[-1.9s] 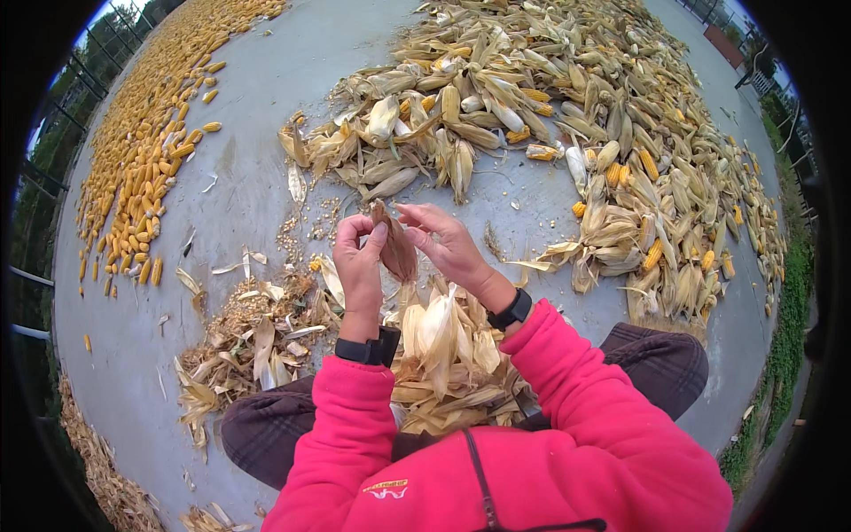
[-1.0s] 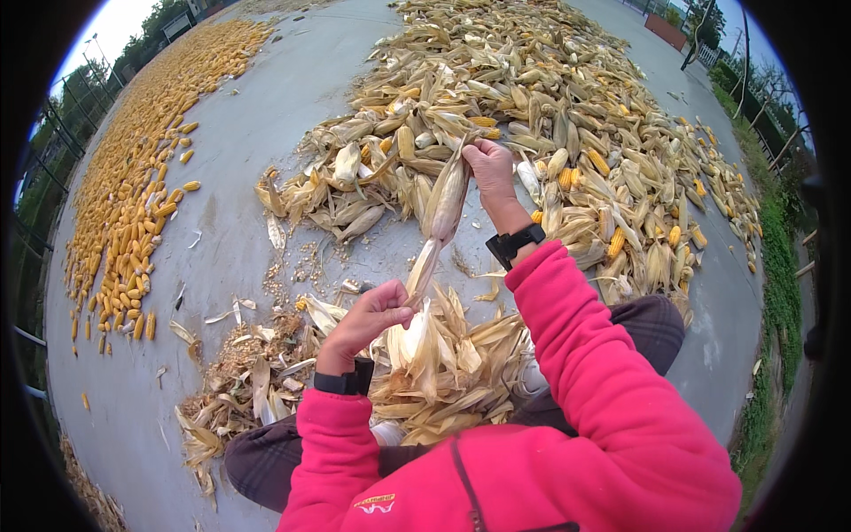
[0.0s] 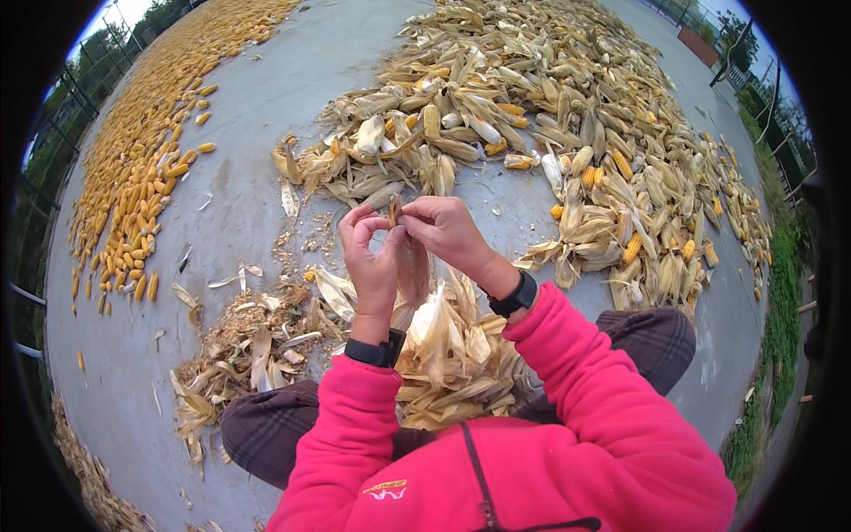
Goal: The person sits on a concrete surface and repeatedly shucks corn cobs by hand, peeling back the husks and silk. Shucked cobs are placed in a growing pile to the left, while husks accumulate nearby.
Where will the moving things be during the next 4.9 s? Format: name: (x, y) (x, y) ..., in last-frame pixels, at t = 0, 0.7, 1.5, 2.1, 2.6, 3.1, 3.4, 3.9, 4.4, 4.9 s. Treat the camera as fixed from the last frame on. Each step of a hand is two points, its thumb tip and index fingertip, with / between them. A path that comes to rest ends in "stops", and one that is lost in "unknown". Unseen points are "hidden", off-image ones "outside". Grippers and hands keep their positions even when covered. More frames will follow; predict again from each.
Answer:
small corn cob with brownish husk: (411, 263) (451, 231) (389, 279) (424, 246) (439, 265) (375, 167) hidden hidden hidden hidden
corn cob with grey-tan husk: (382, 196) (382, 196) (382, 196) (382, 196) (382, 196) (382, 196) (382, 196) (378, 273) (406, 267) (406, 277)
left hand: (400, 228)/(388, 227) (424, 261)/(417, 264) (373, 259)/(384, 254) (443, 281)/(437, 261) (455, 324)/(448, 320) (452, 309)/(432, 293) (417, 277)/(407, 274) (356, 259)/(357, 263) (394, 247)/(387, 248) (387, 252)/(393, 246)
right hand: (405, 220)/(402, 216) (523, 140)/(518, 139) (385, 307)/(383, 247) (420, 246)/(419, 243) (428, 273)/(429, 257) (416, 168)/(398, 168) (391, 203)/(385, 182) (389, 292)/(394, 273) (392, 238)/(386, 235) (400, 255)/(391, 246)

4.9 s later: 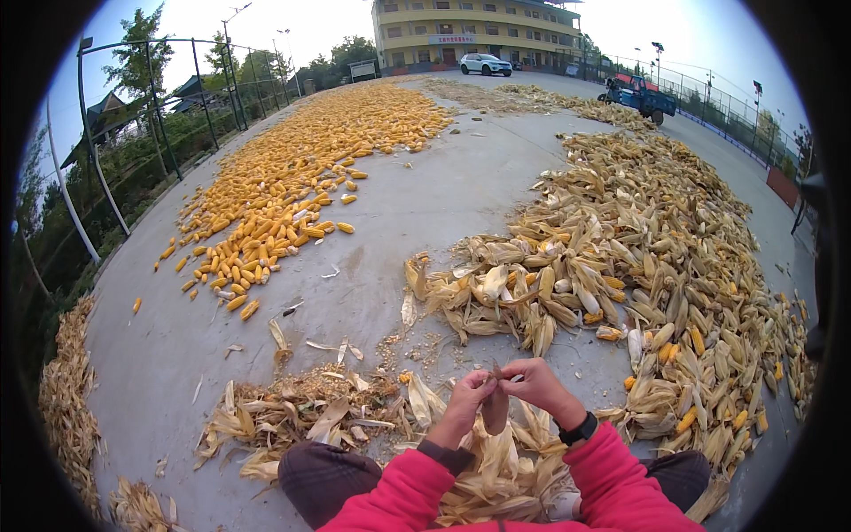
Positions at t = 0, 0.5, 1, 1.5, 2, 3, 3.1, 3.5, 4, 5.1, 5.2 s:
corn cob with grey-tan husk: (495, 404) (480, 360) (471, 388) (480, 386) (479, 409) (474, 387) (486, 382) (500, 367) (521, 396) hidden hidden
large corn cob with pale husk and green stalk: (495, 283) (495, 283) (495, 283) (495, 283) (495, 283) (495, 283) (495, 283) (495, 283) (495, 283) (503, 316) (491, 343)
left hand: (492, 380)/(497, 377) (429, 356)/(437, 355) (448, 359)/(454, 362) (462, 380)/(465, 378) (466, 383)/(470, 389) (456, 381)/(471, 388) (460, 388)/(469, 411) (497, 402)/(487, 376) (508, 458)/(503, 445) (459, 357)/(457, 361) (452, 349)/(454, 351)
right hand: (502, 384)/(497, 376) (568, 343)/(573, 341) (472, 408)/(485, 391) (477, 392)/(489, 370) (474, 415)/(483, 388) (494, 376)/(478, 381) (488, 378)/(480, 381) (489, 375)/(488, 363) (511, 398)/(513, 394) (516, 343)/(507, 334) (516, 372)/(499, 363)

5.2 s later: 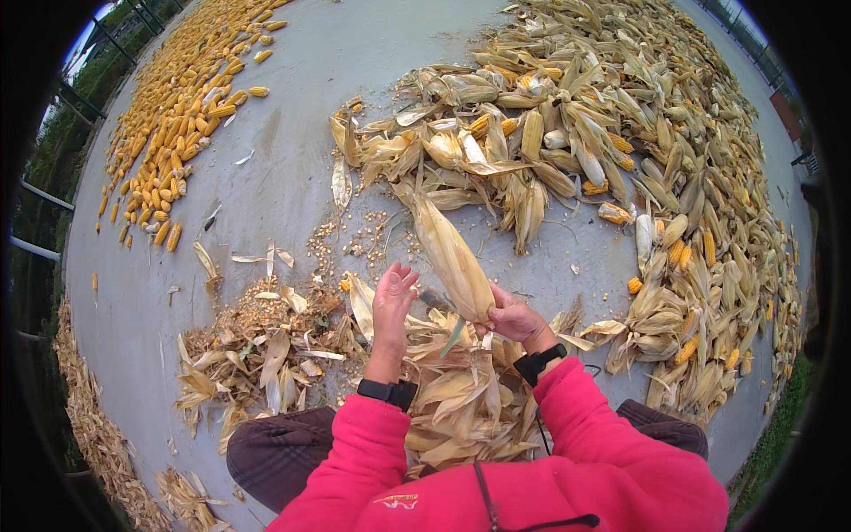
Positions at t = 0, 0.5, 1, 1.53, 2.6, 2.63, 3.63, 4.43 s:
large corn cob with pale husk and green stalk: (452, 259) (437, 355) (444, 332) (437, 365) (462, 360) (463, 359) (439, 320) (491, 363)
left hand: (391, 275)/(398, 265) (378, 305)/(385, 309) (429, 369)/(416, 369) (375, 326)/(391, 317) (468, 377)/(445, 347) (472, 378)/(448, 349) (440, 353)/(464, 350) (499, 416)/(502, 404)
right hand: (493, 311)/(467, 281) (463, 401)/(460, 351) (486, 355)/(461, 351) (496, 377)/(470, 368) (466, 344)/(460, 327) (461, 344)/(459, 328) (463, 364)/(465, 358) (481, 365)/(485, 337)

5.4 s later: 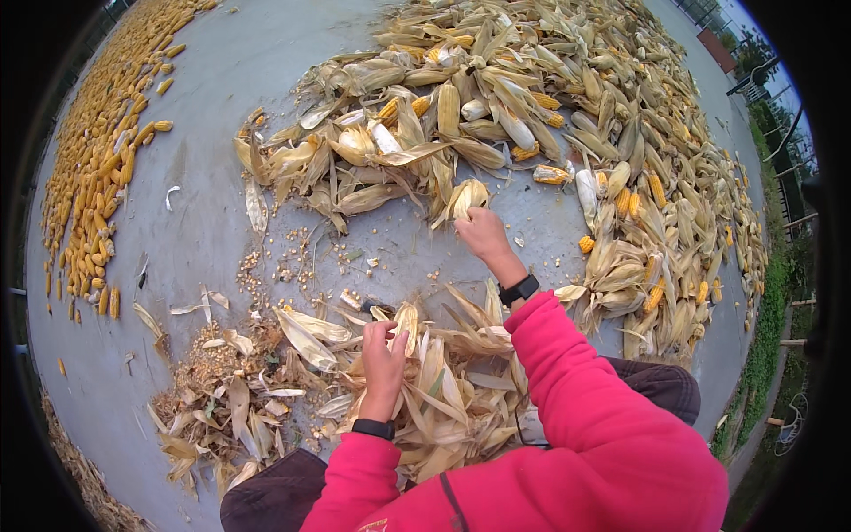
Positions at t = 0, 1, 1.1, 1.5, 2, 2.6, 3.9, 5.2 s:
corn cob with loose tan husk: (467, 202) (430, 447) (431, 447) (418, 433) (394, 350) (384, 385) (428, 381) (457, 289)
left hand: (409, 335)/(394, 323) (408, 418)/(394, 387) (407, 419)/(399, 390) (399, 413)/(406, 393) (305, 380)/(309, 373) (347, 374)/(359, 361) (328, 351)/(322, 354) (421, 367)/(383, 357)
right hand: (462, 223)/(468, 227) (424, 441)/(425, 426) (422, 442)/(430, 425) (424, 407)/(440, 390) (490, 311)/(503, 308) (396, 420)/(406, 380) (434, 450)/(440, 415) (463, 295)/(461, 283)

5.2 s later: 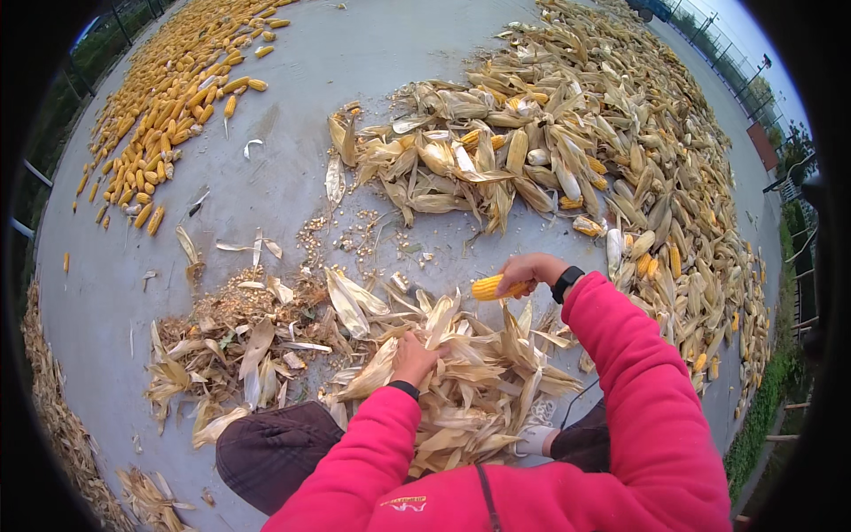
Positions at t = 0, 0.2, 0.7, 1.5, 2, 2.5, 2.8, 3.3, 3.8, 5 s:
corn cob with loose tan husk: (501, 286) (312, 30) hidden hidden hidden hidden hidden hidden hidden hidden
long corn cob with tan husk: (437, 202) (437, 202) (407, 195) (469, 302) (500, 418) (501, 440) (465, 375) (440, 385) (457, 343) (431, 408)
left hand: (448, 353)/(414, 339) (445, 360)/(415, 342) (444, 363)/(411, 340) (478, 316)/(451, 292) (479, 341)/(463, 328) (475, 360)/(473, 349) (399, 362)/(398, 350) (391, 324)/(399, 317) (448, 337)/(443, 319) (478, 389)/(481, 373)
right hand: (508, 287)/(506, 281) (419, 158)/(419, 137) (408, 210)/(416, 209) (502, 284)/(508, 260) (485, 360)/(482, 345) (479, 366)/(497, 353) (530, 292)/(543, 288) (432, 390)/(427, 351) (452, 396)/(446, 367) (444, 389)/(435, 373)

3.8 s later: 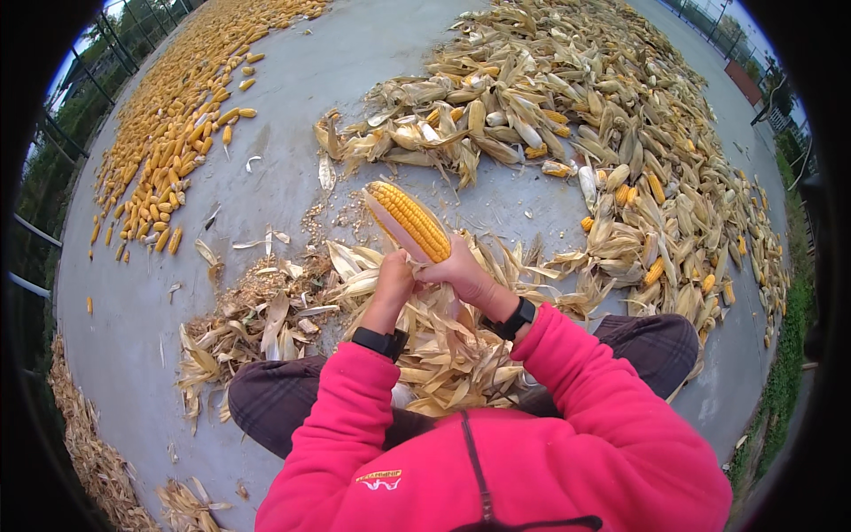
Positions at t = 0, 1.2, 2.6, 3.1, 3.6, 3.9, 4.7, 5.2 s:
long corn cob with tan husk: (408, 222) (415, 305) hidden hidden hidden hidden hidden hidden
corn cob with yellowish husk: (406, 134) (406, 134) (406, 142) (431, 257) (435, 259) (418, 262) (428, 269) (439, 268)
corn cob with white husk: (428, 133) (428, 133) (432, 149) (451, 216) stops
left hand: (419, 247)/(417, 240) (462, 301)/(461, 286) (412, 260)/(410, 265) (410, 252)/(416, 266) (412, 263)/(415, 267) (404, 238)/(403, 236) (416, 241)/(421, 228) (412, 243)/(411, 257)
right hand: (419, 277)/(411, 256) (424, 294)/(412, 277) (431, 166)/(437, 171) (449, 300)/(459, 295) (433, 274)/(442, 265) (423, 270)/(424, 244) (431, 223)/(441, 216) (507, 202)/(503, 204)

